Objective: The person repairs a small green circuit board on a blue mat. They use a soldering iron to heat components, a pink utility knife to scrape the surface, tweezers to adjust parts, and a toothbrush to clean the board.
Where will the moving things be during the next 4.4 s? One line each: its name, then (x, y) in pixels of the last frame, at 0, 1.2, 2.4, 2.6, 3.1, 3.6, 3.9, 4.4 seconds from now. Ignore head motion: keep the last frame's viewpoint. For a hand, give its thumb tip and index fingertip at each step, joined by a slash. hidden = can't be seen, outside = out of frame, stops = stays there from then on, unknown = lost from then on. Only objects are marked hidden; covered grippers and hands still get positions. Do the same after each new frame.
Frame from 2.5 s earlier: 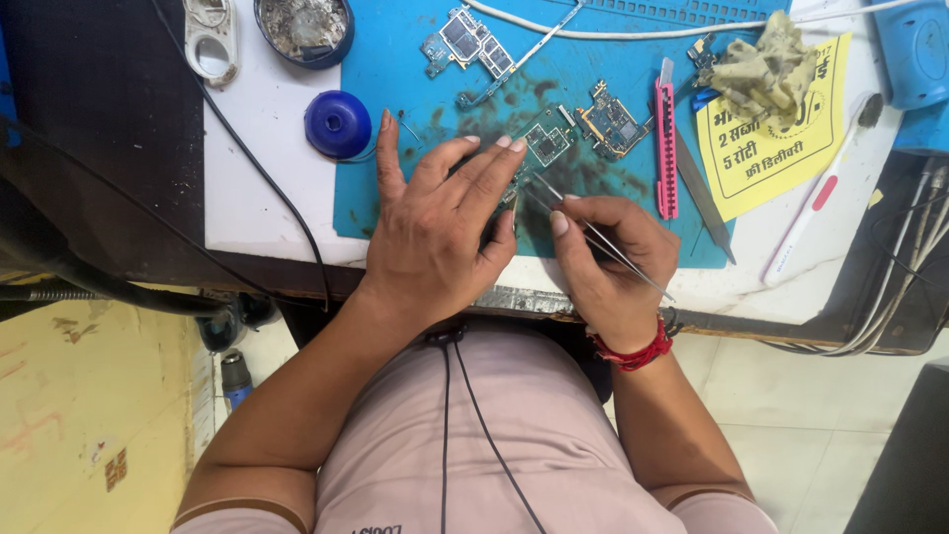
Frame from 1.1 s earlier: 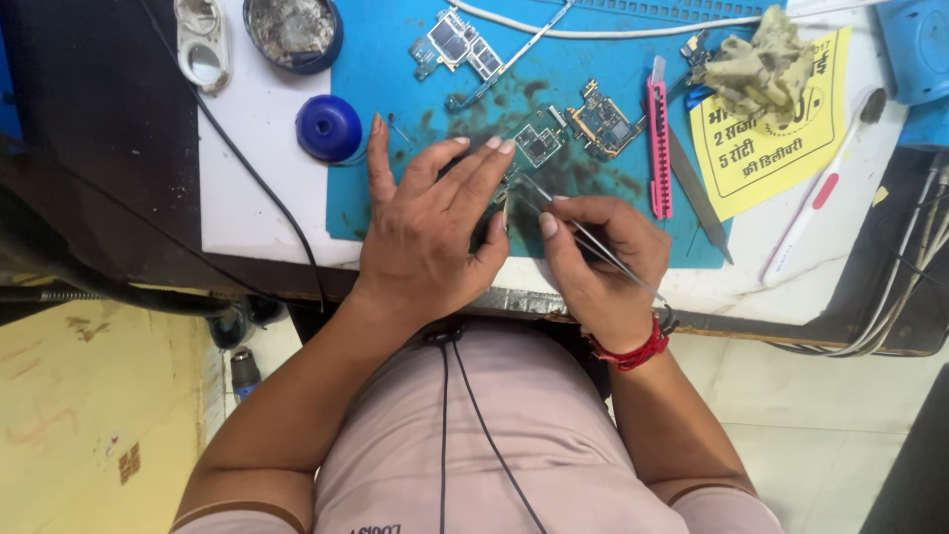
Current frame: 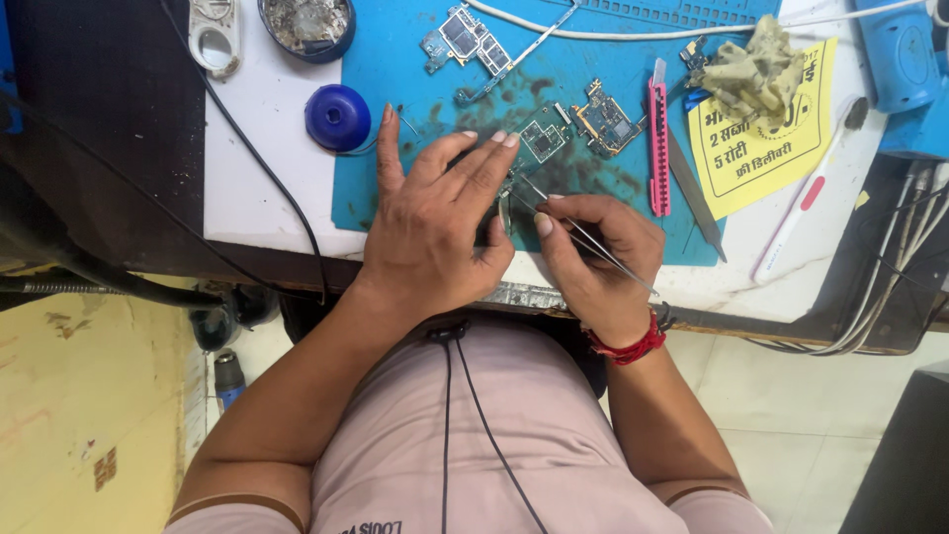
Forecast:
right hand: (546, 218)/(555, 203) (540, 229)/(555, 219) stops

